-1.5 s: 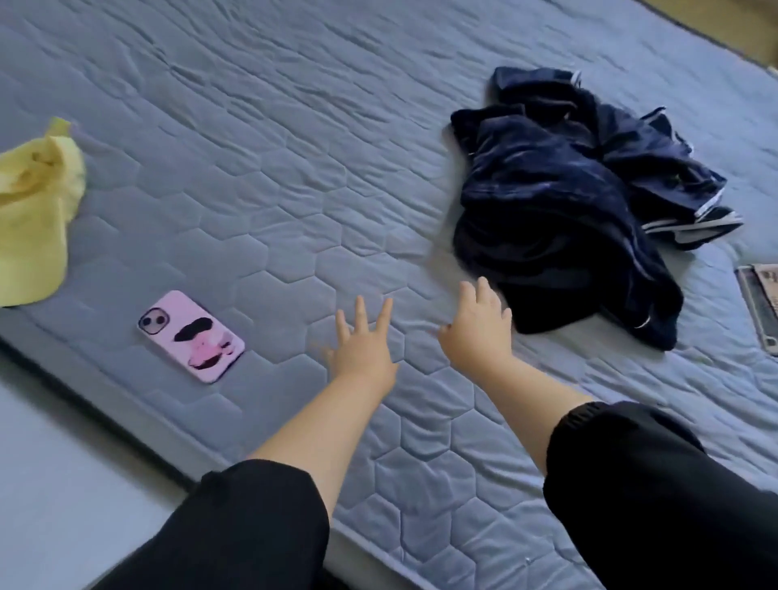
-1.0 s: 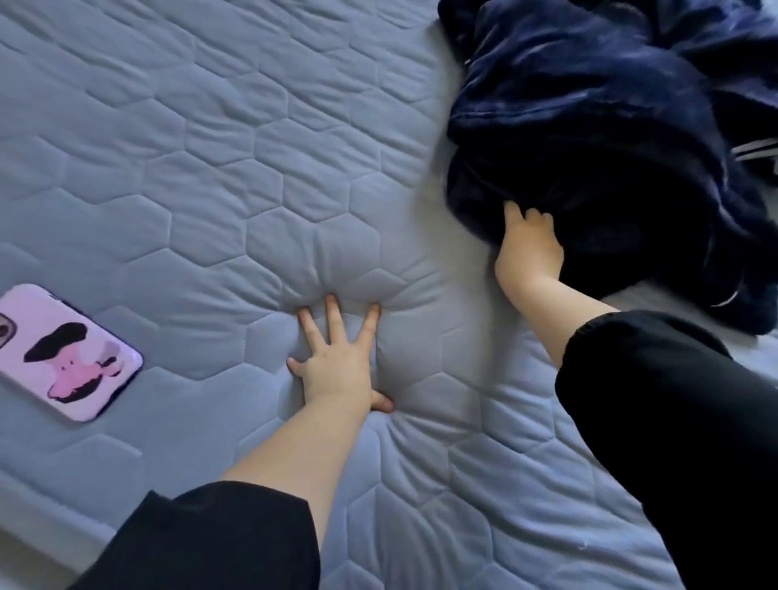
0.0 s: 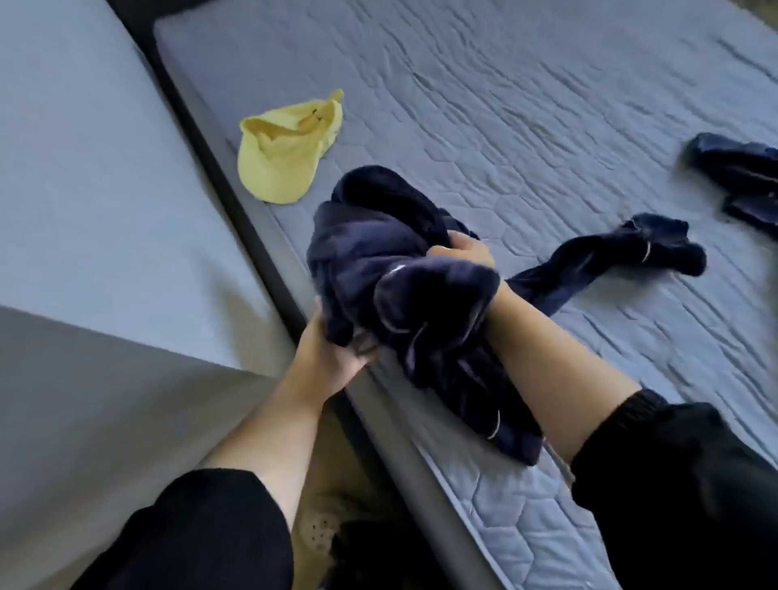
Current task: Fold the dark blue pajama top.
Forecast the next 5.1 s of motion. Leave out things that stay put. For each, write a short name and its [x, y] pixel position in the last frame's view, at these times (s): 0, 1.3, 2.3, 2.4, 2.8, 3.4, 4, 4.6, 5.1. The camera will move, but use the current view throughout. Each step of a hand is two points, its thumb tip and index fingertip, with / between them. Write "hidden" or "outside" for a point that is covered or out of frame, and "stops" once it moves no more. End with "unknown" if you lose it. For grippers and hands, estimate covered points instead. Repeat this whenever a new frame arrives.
dark blue pajama top: [407, 292] [538, 439] [500, 491] [495, 486] outside outside hidden hidden outside
left hand: [325, 307]/[355, 304] [396, 401]/[407, 365] [394, 542]/[373, 503] [377, 546]/[376, 536] [375, 540]/outside unknown
right hand: [418, 261]/[417, 257] [514, 381]/[516, 390] [508, 345]/[496, 333] [528, 336]/[518, 318] [429, 521]/[360, 502] unknown

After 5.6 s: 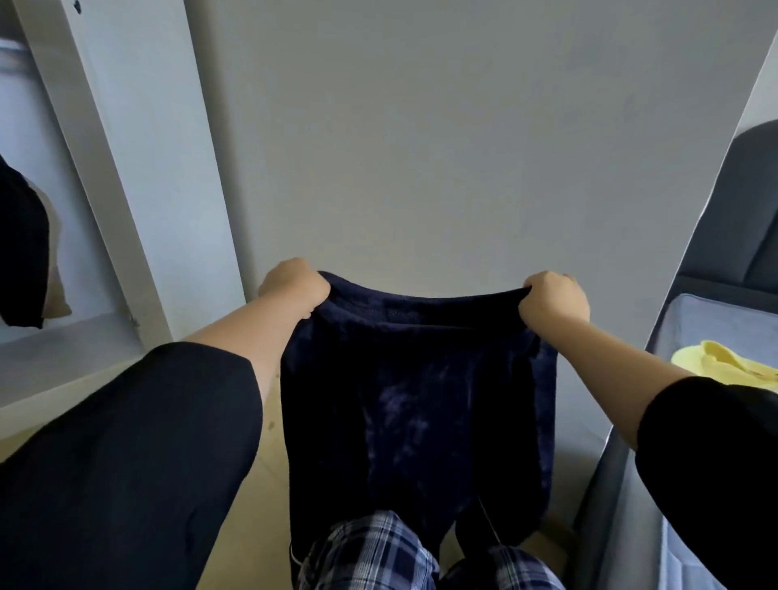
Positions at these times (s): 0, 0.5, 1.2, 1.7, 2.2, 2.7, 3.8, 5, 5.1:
dark blue pajama top: [419, 414] [399, 404] [483, 404] [465, 384] [460, 363] [465, 379] [471, 384] hidden outside
left hand: [305, 296]/[314, 303] [421, 245]/[433, 251] [479, 310]/[471, 307] [483, 282]/[474, 301] [379, 198]/[398, 191] [364, 230]/[370, 240] [386, 299]/[394, 284] unknown
right hand: [546, 305]/[531, 309] [447, 324]/[425, 321] [482, 255]/[487, 261] [512, 227]/[509, 231] [553, 204]/[551, 190] [578, 260]/[577, 268] [590, 258]/[595, 264] unknown

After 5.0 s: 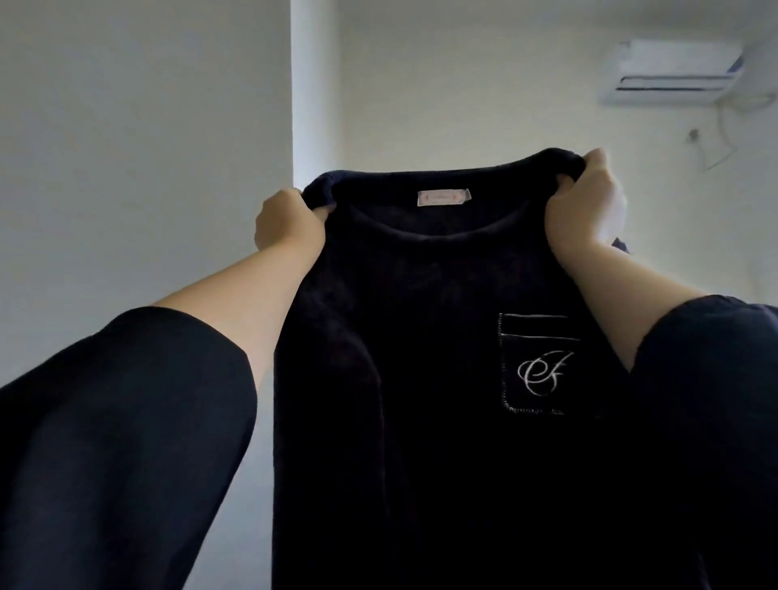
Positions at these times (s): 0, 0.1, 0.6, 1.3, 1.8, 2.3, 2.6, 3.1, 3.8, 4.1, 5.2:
dark blue pajama top: [456, 401] [475, 453] outside outside outside outside outside outside outside outside outside
left hand: [328, 196]/[307, 210] [352, 261]/[330, 278] [374, 535]/[366, 534] [401, 558]/[384, 515] outside outside outside outside outside outside outside
right hand: [576, 177]/[579, 174] [565, 249]/[571, 245] [532, 504]/[538, 518] [452, 520]/[463, 487] outside outside outside outside outside outside outside

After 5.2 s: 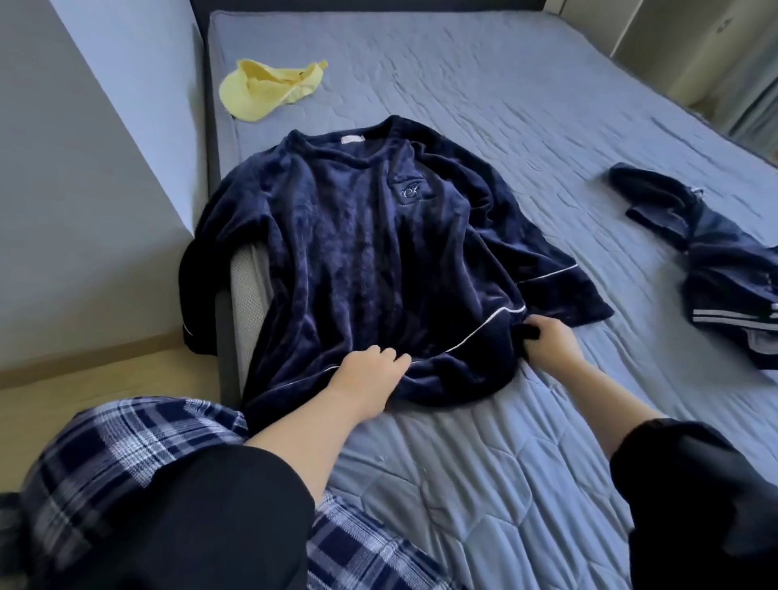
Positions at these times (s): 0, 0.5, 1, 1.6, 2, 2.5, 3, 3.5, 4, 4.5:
dark blue pajama top: [383, 262] [388, 267] [390, 268] [386, 279] [389, 275] [397, 277] [425, 272] [385, 275] [382, 280] [378, 283]
left hand: [375, 381]/[401, 356] [384, 398]/[412, 377] [385, 394]/[419, 378] [402, 388]/[412, 349] [416, 353]/[420, 316] [413, 352]/[421, 321] [460, 201]/[454, 199] [391, 260]/[382, 274] [352, 302]/[355, 317] [319, 309]/[325, 316]
right hand: [535, 343]/[525, 332] [571, 326]/[546, 330] [520, 344]/[505, 347] [481, 340]/[483, 345] [569, 309]/[601, 319] [680, 160]/[684, 170] outside [448, 212]/[449, 223] [443, 250]/[412, 266] [411, 291]/[411, 302]

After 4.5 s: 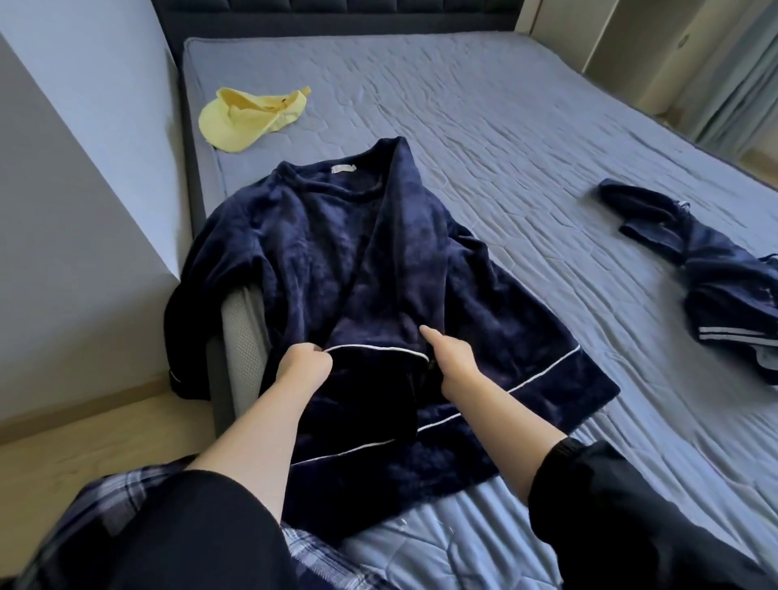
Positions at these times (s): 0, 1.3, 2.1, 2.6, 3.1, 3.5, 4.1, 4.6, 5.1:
dark blue pajama top: [383, 322] [374, 320] [352, 291] [377, 323] [372, 336] [379, 337] [388, 342] [387, 330] [389, 339]
left hand: [323, 354]/[329, 361] [243, 334]/[254, 330] [76, 278]/[85, 289] [293, 332]/[312, 317] [266, 320]/[252, 308] [293, 344]/[273, 352] [293, 406]/[276, 401] [228, 390]/[236, 404] [261, 419]/[223, 380]
right hand: [419, 329]/[420, 340] [292, 302]/[303, 270] [286, 310]/[303, 289] [413, 229]/[406, 228] [441, 272]/[432, 274] [430, 314]/[426, 315] [378, 301]/[361, 288] [316, 370]/[336, 366] [298, 404]/[308, 397]

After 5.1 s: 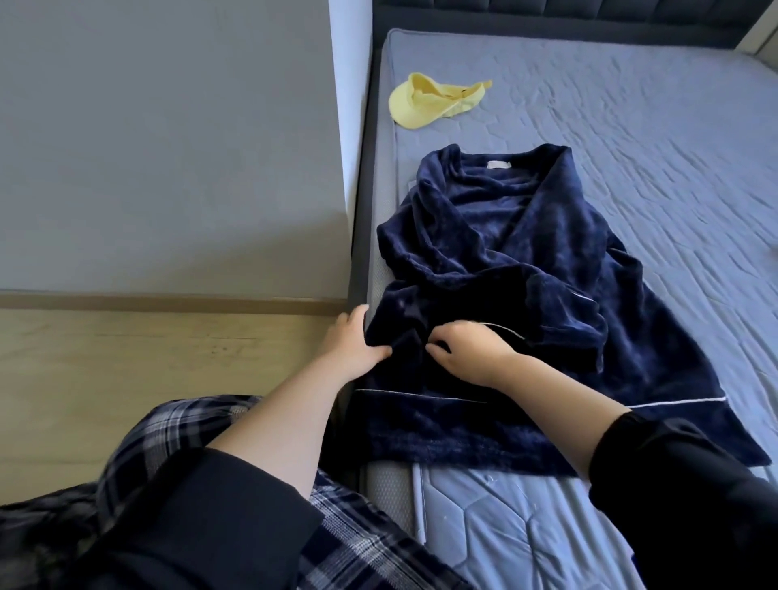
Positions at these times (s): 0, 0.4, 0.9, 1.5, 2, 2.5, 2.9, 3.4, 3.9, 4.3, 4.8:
dark blue pajama top: [523, 316] [516, 315] [505, 316] [503, 313] [506, 314] [506, 315] [513, 318] [508, 299] [504, 288] [494, 279] [497, 283]
left hand: [389, 347]/[365, 307] [438, 291]/[435, 298] [470, 279]/[461, 283] [463, 281]/[463, 290] [481, 313]/[489, 309] [472, 308]/[474, 307] [433, 254]/[444, 255] [410, 270]/[406, 247] [374, 247]/[386, 249] [367, 246]/[359, 234] [431, 229]/[423, 210]
right hand: [426, 344]/[432, 344] [555, 310]/[542, 291] [579, 295]/[588, 284] [622, 315]/[612, 344] [684, 334]/[626, 344] [634, 374]/[682, 332] [502, 268]/[511, 248] [489, 243]/[493, 247] [485, 250]/[492, 252] [464, 182]/[463, 196] [474, 203]/[479, 190]

